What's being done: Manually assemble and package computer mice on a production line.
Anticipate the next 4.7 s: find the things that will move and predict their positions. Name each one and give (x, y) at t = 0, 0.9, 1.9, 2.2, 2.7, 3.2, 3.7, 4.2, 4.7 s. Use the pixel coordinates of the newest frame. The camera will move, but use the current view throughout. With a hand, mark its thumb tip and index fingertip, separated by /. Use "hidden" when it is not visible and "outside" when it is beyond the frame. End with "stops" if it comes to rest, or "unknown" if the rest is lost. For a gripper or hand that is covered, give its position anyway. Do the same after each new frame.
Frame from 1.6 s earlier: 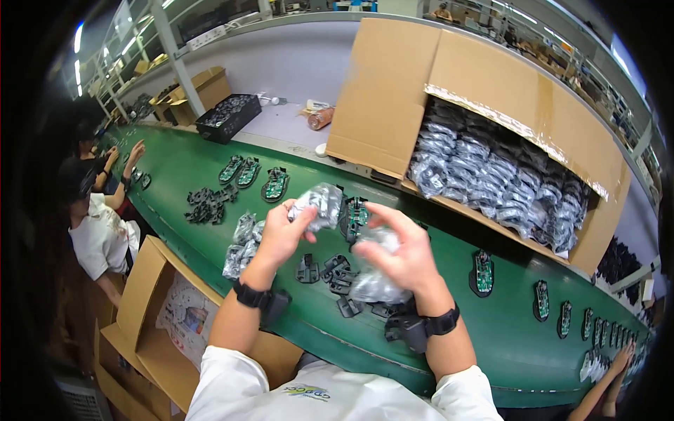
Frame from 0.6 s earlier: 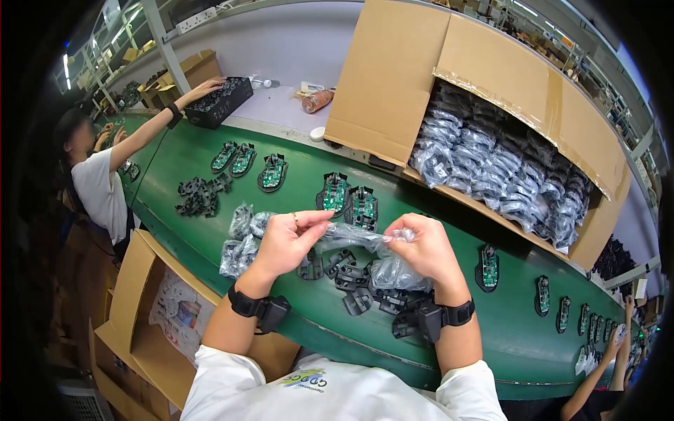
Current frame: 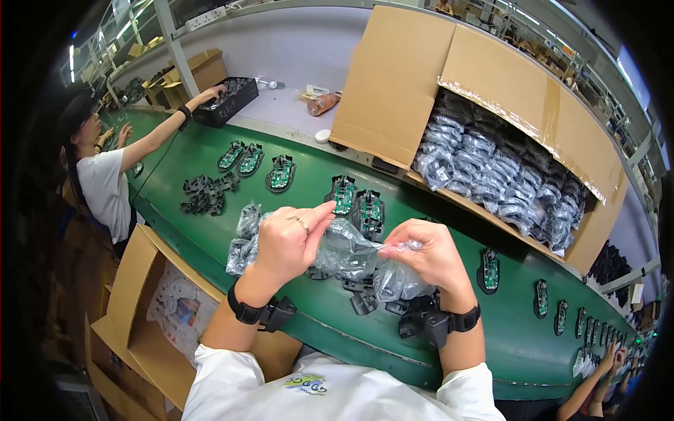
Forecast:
bunch of empty clear plastic bags: (400, 278) (410, 250) (412, 271) (414, 271) (433, 249) (381, 301) (395, 297) (390, 289) (407, 302)
clear bag of black parts: (278, 220) (290, 223) (364, 251) (365, 251) (404, 241) hidden hidden hidden hidden
clear bag of black parts: (256, 242) (256, 242) hidden hidden (290, 275) (377, 256) (379, 261) (374, 237) (371, 263)
left hand: (325, 220)/(331, 202) (296, 232)/(291, 217) (329, 228)/(335, 227) (336, 233)/(336, 229) (288, 285)/(297, 258) (364, 281)/(370, 219) (357, 267)/(360, 251) (339, 242)/(351, 229) (345, 255)/(353, 229)
right hand: (381, 250)/(388, 244) (416, 227)/(433, 234) (399, 237)/(399, 231) (400, 246)/(397, 238) (449, 232)/(448, 225) (355, 273)/(371, 222) (374, 275)/(382, 241) (385, 268)/(384, 237) (400, 263)/(394, 250)

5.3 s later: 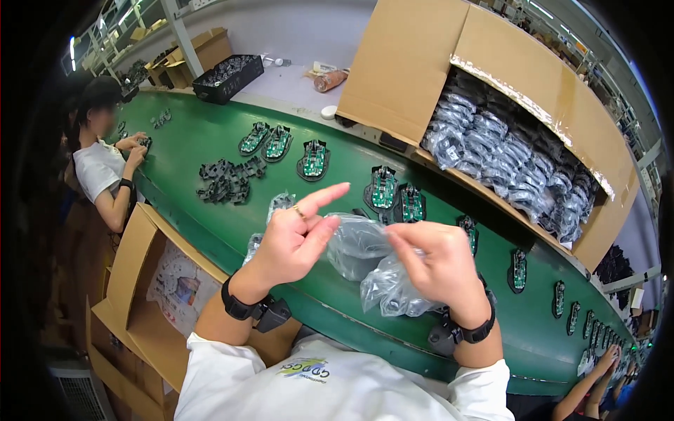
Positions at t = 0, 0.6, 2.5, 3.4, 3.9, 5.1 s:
bunch of empty clear plastic bags: (398, 288) (398, 284) (401, 277) (409, 271) (411, 266) (409, 292)
clear bag of black parts: (281, 206) (312, 196) (358, 241) (372, 256) (373, 250) hidden
clear bag of black parts: (275, 245) (275, 245) hidden hidden hidden (331, 249)
left hand: (332, 225)/(341, 187) (314, 208)/(316, 184) (358, 253)/(349, 251) (355, 247)/(352, 239) (361, 282)/(354, 265) (326, 244)/(332, 229)
right hand: (400, 240)/(400, 235) (396, 252)/(391, 229) (384, 233)/(386, 230) (391, 229)/(392, 224) (389, 229)/(390, 221) (419, 276)/(426, 276)

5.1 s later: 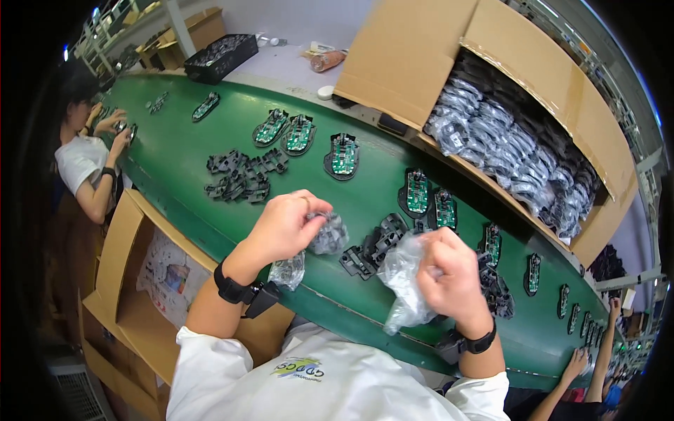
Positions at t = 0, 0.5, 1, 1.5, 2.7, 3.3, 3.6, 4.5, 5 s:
bunch of empty clear plastic bags: (411, 280) (384, 290) (388, 277) (389, 270) (378, 316) (391, 302) (395, 299) (429, 274) (445, 271)
clear bag of black parts: (327, 234) (362, 238) (351, 232) (351, 225) hidden hidden hidden hidden hidden
clear bag of black parts: (286, 270) (286, 270) (286, 270) (286, 270) (358, 267) (350, 262) (360, 269) (378, 209) (386, 226)
left hand: (322, 228)/(329, 213) (343, 242)/(349, 226) (329, 215)/(330, 220) (317, 219)/(320, 220) (324, 270)/(358, 244) (325, 245)/(338, 228) (324, 244)/(330, 238) (346, 257)/(365, 233) (335, 237)/(357, 230)
right hand: (421, 263)/(428, 263) (385, 253)/(384, 232) (390, 235)/(392, 233) (389, 228)/(387, 221) (362, 287)/(374, 267) (388, 269)/(386, 261) (397, 265)/(388, 257) (416, 230)/(413, 226) (426, 228)/(419, 224)

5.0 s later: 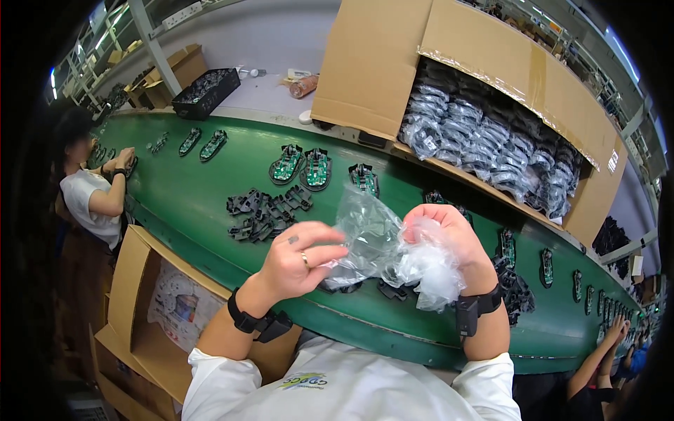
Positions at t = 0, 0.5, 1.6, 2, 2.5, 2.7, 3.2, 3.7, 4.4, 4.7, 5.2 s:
bunch of empty clear plastic bags: (432, 268) (361, 297) (390, 312) (360, 296) (341, 288) (321, 295) (314, 319) (275, 354) outside (196, 413) hidden
clear bag of black parts: (366, 234) (351, 227) hidden hidden hidden hidden hidden hidden hidden hidden hidden
left hand: (325, 250)/(343, 242) (337, 228)/(335, 223) (355, 330)/(348, 328) (366, 337)/(353, 328) (348, 353)/(335, 350) (341, 351)/(333, 347) (342, 360)/(334, 360) (300, 372)/(233, 362) outside (197, 417)/(192, 416) (199, 404)/(201, 402)
right hand: (407, 230)/(401, 228) (358, 269)/(341, 247) (371, 305)/(359, 278) (346, 302)/(335, 278) (350, 286)/(339, 251) (307, 282)/(305, 244) (306, 334)/(293, 287) (293, 343)/(269, 322) (282, 417)/(251, 418) (323, 392)/(306, 387) (337, 404)/(319, 390)

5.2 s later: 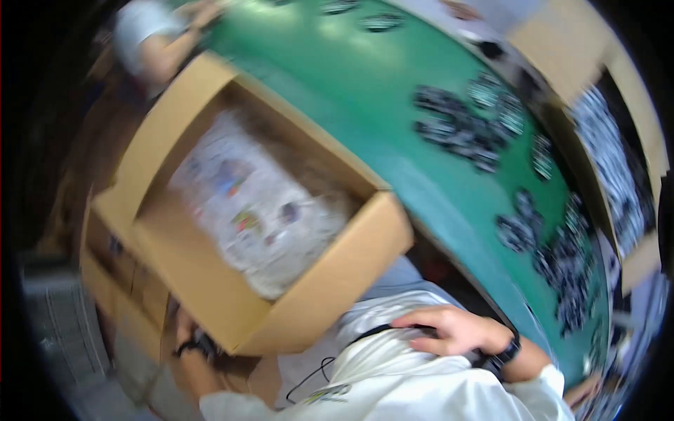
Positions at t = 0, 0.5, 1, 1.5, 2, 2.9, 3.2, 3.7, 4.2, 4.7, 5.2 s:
bunch of black plastic mouse parts: (564, 274) (564, 274) (566, 298) (556, 296) (579, 284) (595, 136) stops
bunch of black plastic mouse parts: (519, 223) (519, 223) (519, 223) (519, 223) (519, 223) (519, 223) (519, 223) (540, 245) (518, 235) (510, 206) (497, 200)
left hand: (191, 307)/(193, 303) (419, 379)/(420, 312) (535, 317)/(569, 284) (529, 298)/(554, 287) (561, 288)/(584, 270) (578, 143)/(600, 127) (527, 308)/(564, 278) (504, 281)/(531, 257) (468, 263)/(517, 208) (485, 234)/(513, 176) (473, 226)/(508, 183)
right hand: (413, 347)/(395, 325) (553, 312)/(567, 297) (545, 325)/(575, 295) (538, 305)/(560, 287) (566, 285)/(587, 276) (602, 190)/(620, 180) (579, 305)/(591, 297) (533, 318)/(556, 289) (496, 286)/(524, 216) (489, 248)/(527, 192) (480, 243)/(507, 194)

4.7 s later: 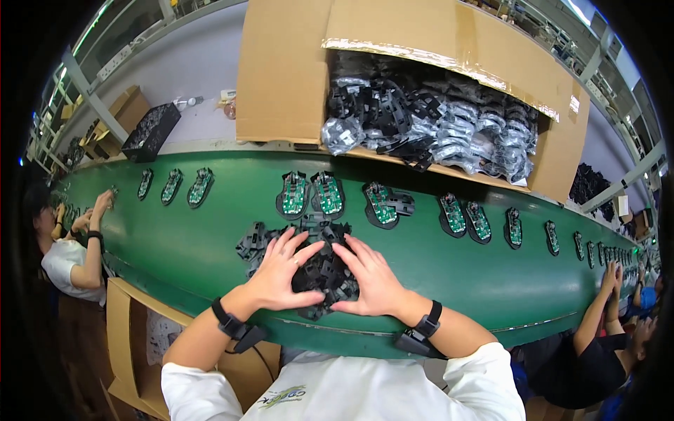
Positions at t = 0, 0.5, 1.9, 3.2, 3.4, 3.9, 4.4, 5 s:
bunch of black plastic mouse parts: (321, 272) (312, 271) (404, 118) (393, 122) (394, 125) (391, 118) stops
bunch of black plastic mouse parts: (263, 240) (263, 240) (263, 240) (263, 240) (263, 240) (263, 240) (325, 237) (332, 270)
left hand: (317, 304)/(316, 240) (314, 298)/(312, 252) (392, 117)/(415, 79) (383, 144)/(392, 103) (383, 159)/(391, 117) (306, 278)/(299, 224) (315, 282)/(308, 238) (321, 290)/(333, 252)
right hand: (336, 307)/(335, 244) (321, 310)/(310, 266) (414, 120)/(436, 91) (395, 167)/(419, 112) (401, 176)/(424, 115) (461, 238)/(463, 221) (440, 214)/(436, 198) (338, 293)/(330, 257)

